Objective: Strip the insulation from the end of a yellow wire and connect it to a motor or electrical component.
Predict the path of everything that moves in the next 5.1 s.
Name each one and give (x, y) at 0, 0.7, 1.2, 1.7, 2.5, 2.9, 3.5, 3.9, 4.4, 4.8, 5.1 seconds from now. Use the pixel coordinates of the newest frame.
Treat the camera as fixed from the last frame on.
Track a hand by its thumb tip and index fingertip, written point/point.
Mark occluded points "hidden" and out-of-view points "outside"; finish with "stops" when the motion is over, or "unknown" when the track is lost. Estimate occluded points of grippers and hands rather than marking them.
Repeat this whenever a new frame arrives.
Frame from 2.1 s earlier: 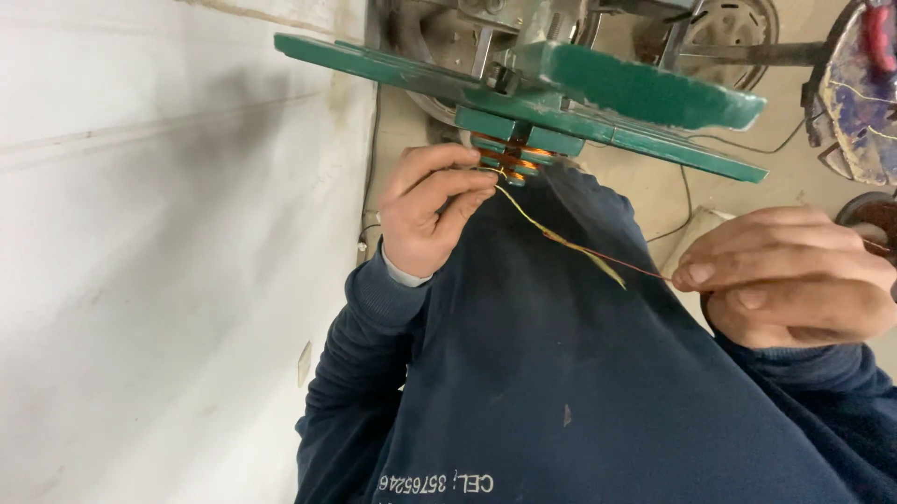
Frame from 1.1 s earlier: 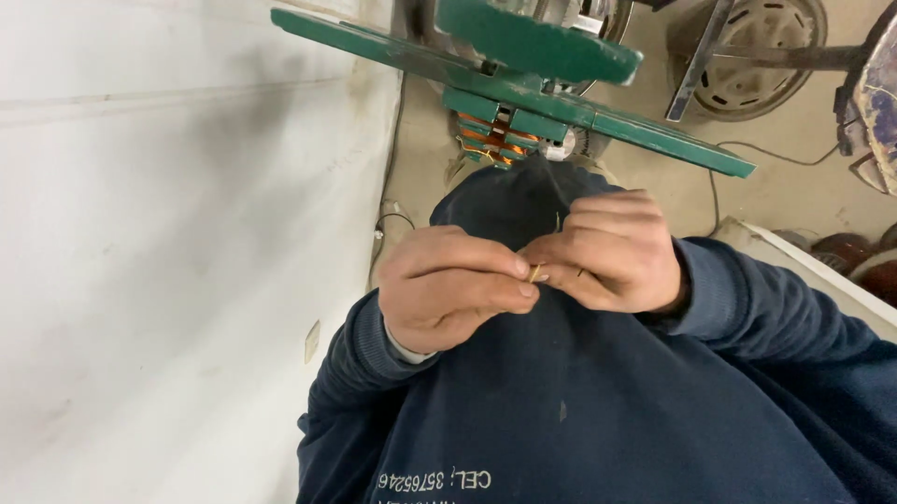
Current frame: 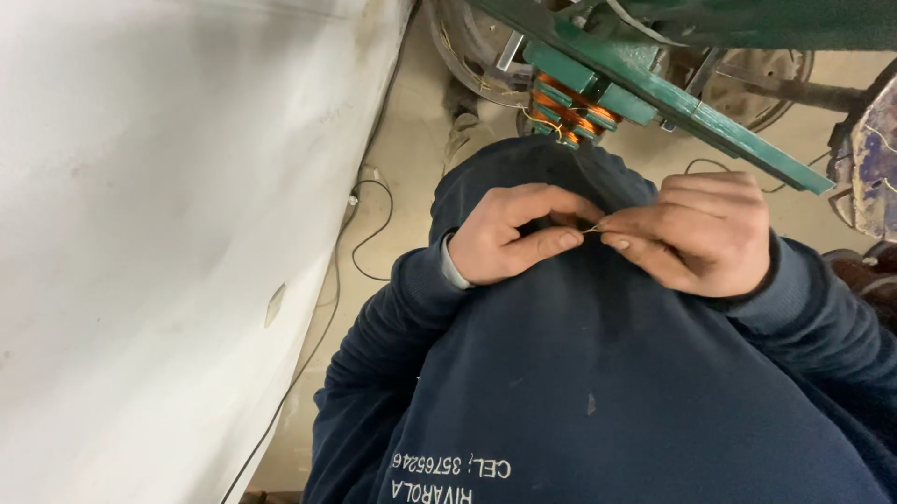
short yellow wire: (591, 230) (529, 185) (545, 224) (552, 248) (581, 242) (575, 190) (566, 182) stops
thin copper wire: hidden hidden hidden hidden hidden hidden (720, 274) (688, 250) (650, 222) (633, 214) (620, 209)
left hand: (577, 241)/(593, 204) (503, 257)/(510, 258) (476, 254)/(479, 252) (471, 279)/(475, 286) (581, 249)/(584, 223) (566, 204)/(559, 196) (562, 190)/(550, 189) stops
right hand: (610, 238)/(611, 220) (553, 225)/(557, 183) (574, 255)/(577, 239) (570, 257)/(570, 238) (608, 253)/(595, 234) (689, 268)/(702, 221) (765, 290)/(755, 270) (703, 306)/(718, 297) (674, 254)/(677, 251) (656, 263)/(659, 250) (651, 255)/(641, 246)

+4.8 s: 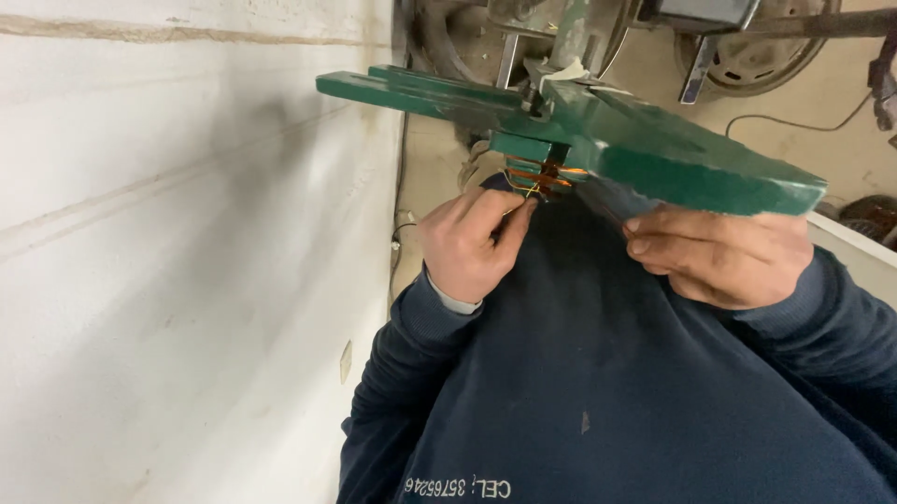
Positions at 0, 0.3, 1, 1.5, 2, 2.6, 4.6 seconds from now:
short yellow wire: (533, 193) (536, 193) (540, 197) (539, 197) (540, 196) (535, 193) (515, 183)
thin copper wire: (607, 213) (593, 210) (603, 219) (592, 209) (592, 215) (587, 222) (622, 293)
left hand: (531, 201)/(516, 202) (536, 201)/(521, 205) (538, 207)/(527, 201) (537, 211)/(528, 202) (541, 207)/(529, 199) (542, 209)/(527, 194) (510, 209)/(512, 190)
right hand: (645, 255)/(642, 244) (638, 247)/(623, 243) (648, 259)/(628, 244) (623, 245)/(619, 226) (625, 248)/(618, 229) (613, 251)/(611, 241) outside/(784, 496)

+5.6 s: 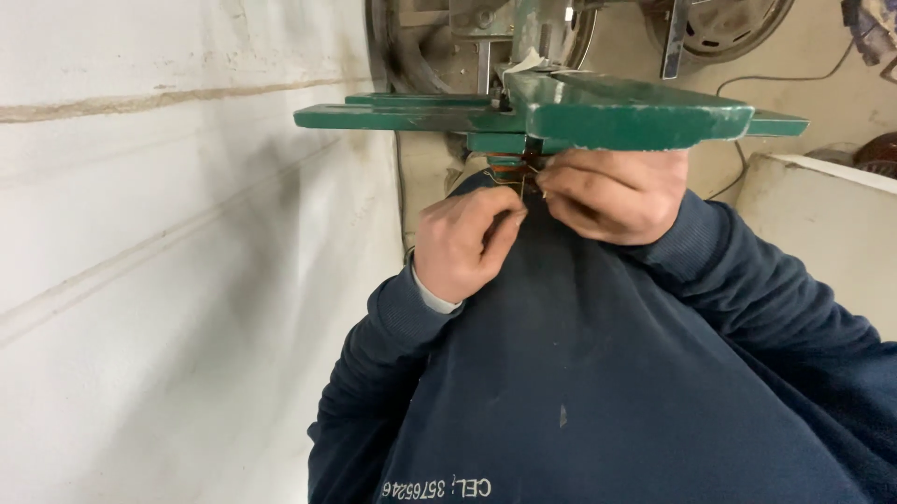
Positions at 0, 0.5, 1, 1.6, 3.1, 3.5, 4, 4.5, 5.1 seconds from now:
short yellow wire: (524, 182) (524, 172) (527, 173) (536, 170) (551, 156) (540, 174) (525, 158) (525, 154) (509, 161)
left hand: (518, 212)/(514, 203) (503, 217)/(502, 202) (524, 219)/(523, 209) (522, 209)/(529, 189) (543, 204)/(550, 203) (545, 207)/(544, 215) (485, 199)/(495, 190) (511, 196)/(522, 184) (514, 195)/(523, 177)
right hand: (552, 182)/(551, 173) (576, 160)/(585, 154) (565, 163)/(570, 160) (560, 206)/(561, 197) (557, 185)/(535, 162) (564, 206)/(560, 190) (573, 115)/(582, 121) (554, 114)/(570, 116) (545, 209)/(552, 197)

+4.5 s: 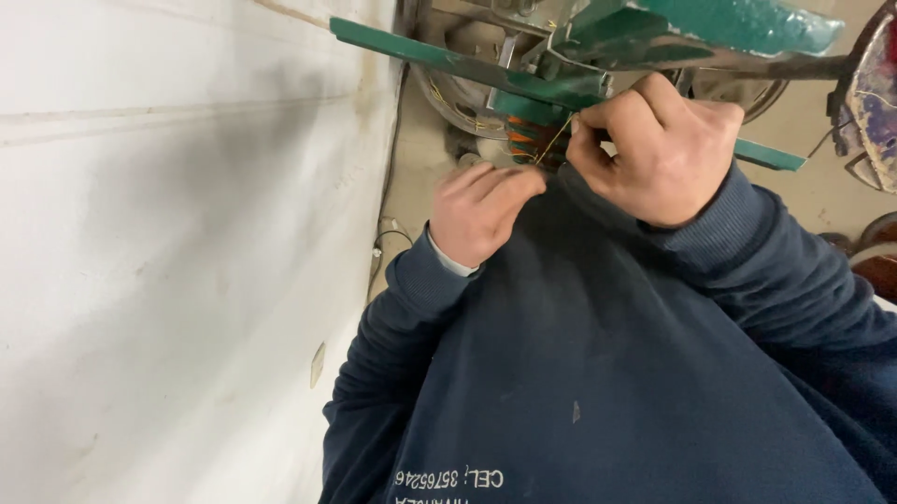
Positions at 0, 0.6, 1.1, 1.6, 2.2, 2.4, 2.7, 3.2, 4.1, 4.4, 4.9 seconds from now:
short yellow wire: (547, 150) (529, 155) (529, 171) (537, 171) (534, 174) (538, 170) (546, 165) (563, 158) (566, 151) (592, 171) (636, 202)
left hand: (526, 192)/(539, 181) (530, 191)/(543, 172) (513, 206)/(533, 192) (530, 200)/(526, 189) (525, 183)/(523, 201) (533, 189)/(532, 205) (530, 179)/(532, 198) (522, 201)/(534, 190) (498, 184)/(494, 155) (537, 184)/(515, 149) (491, 170)/(466, 125)
right hand: (582, 113)/(599, 116) (559, 208)/(568, 196) (559, 196)/(551, 173) (555, 203)/(553, 189) (553, 190)/(536, 156) (549, 194)/(530, 157) (554, 186)/(550, 169) (596, 136)/(615, 135) (568, 243)/(567, 224) (596, 236)/(598, 220) (857, 210)/(860, 206)

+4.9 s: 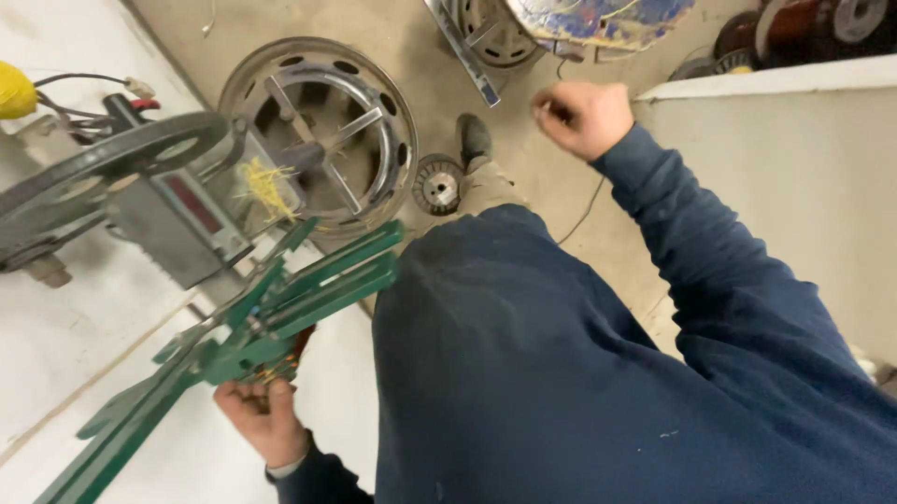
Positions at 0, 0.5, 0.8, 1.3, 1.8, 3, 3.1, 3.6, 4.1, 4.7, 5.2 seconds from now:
thin copper wire: hidden hidden hidden hidden hidden hidden hidden (358, 298) (328, 332) (319, 323) (314, 345)
left hand: (280, 381)/(243, 374) (368, 314)/(352, 296) (461, 298)/(445, 275) (473, 300)/(455, 281) (535, 227)/(499, 177) (326, 365)/(319, 370) (329, 365)/(323, 369) (322, 364)/(317, 372) (321, 370)/(307, 368) (316, 374)/(301, 365) (325, 374)/(308, 362)
right hand: (540, 113)/(540, 107) (679, 19)/(679, 11) (641, 39)/(639, 28) (628, 27)/(632, 21) (538, 218)/(527, 204) unknown

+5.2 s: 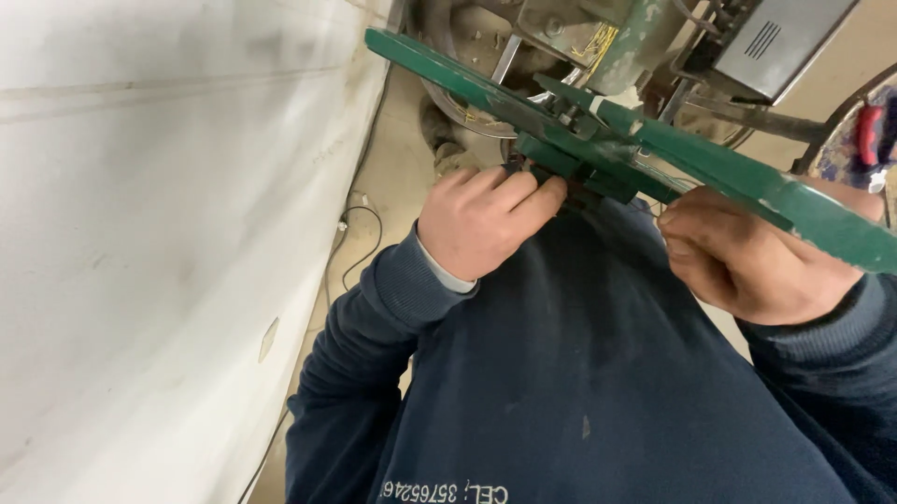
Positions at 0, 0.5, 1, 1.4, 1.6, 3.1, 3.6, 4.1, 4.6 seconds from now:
short yellow wire: hidden hidden hidden hidden hidden hidden (612, 237) (637, 229) (669, 225)
thin copper wire: (646, 211) (651, 220) (658, 225) (677, 246) (681, 258) hidden hidden hidden hidden
left hand: (533, 203)/(558, 181) (535, 208)/(552, 177) (558, 198)/(582, 170) (587, 210)/(602, 177) (592, 203)/(599, 183) (580, 241)/(592, 232) (603, 246)/(612, 211) (607, 232)/(608, 224) (643, 252)/(641, 246)
right hand: (671, 229)/(678, 214) (678, 236)/(686, 227) (690, 249)/(702, 241) (700, 268)/(717, 259) (709, 277)/(724, 268) (597, 240)/(601, 211) (692, 253)/(725, 217) (685, 249)/(701, 234) (666, 267)/(678, 257)

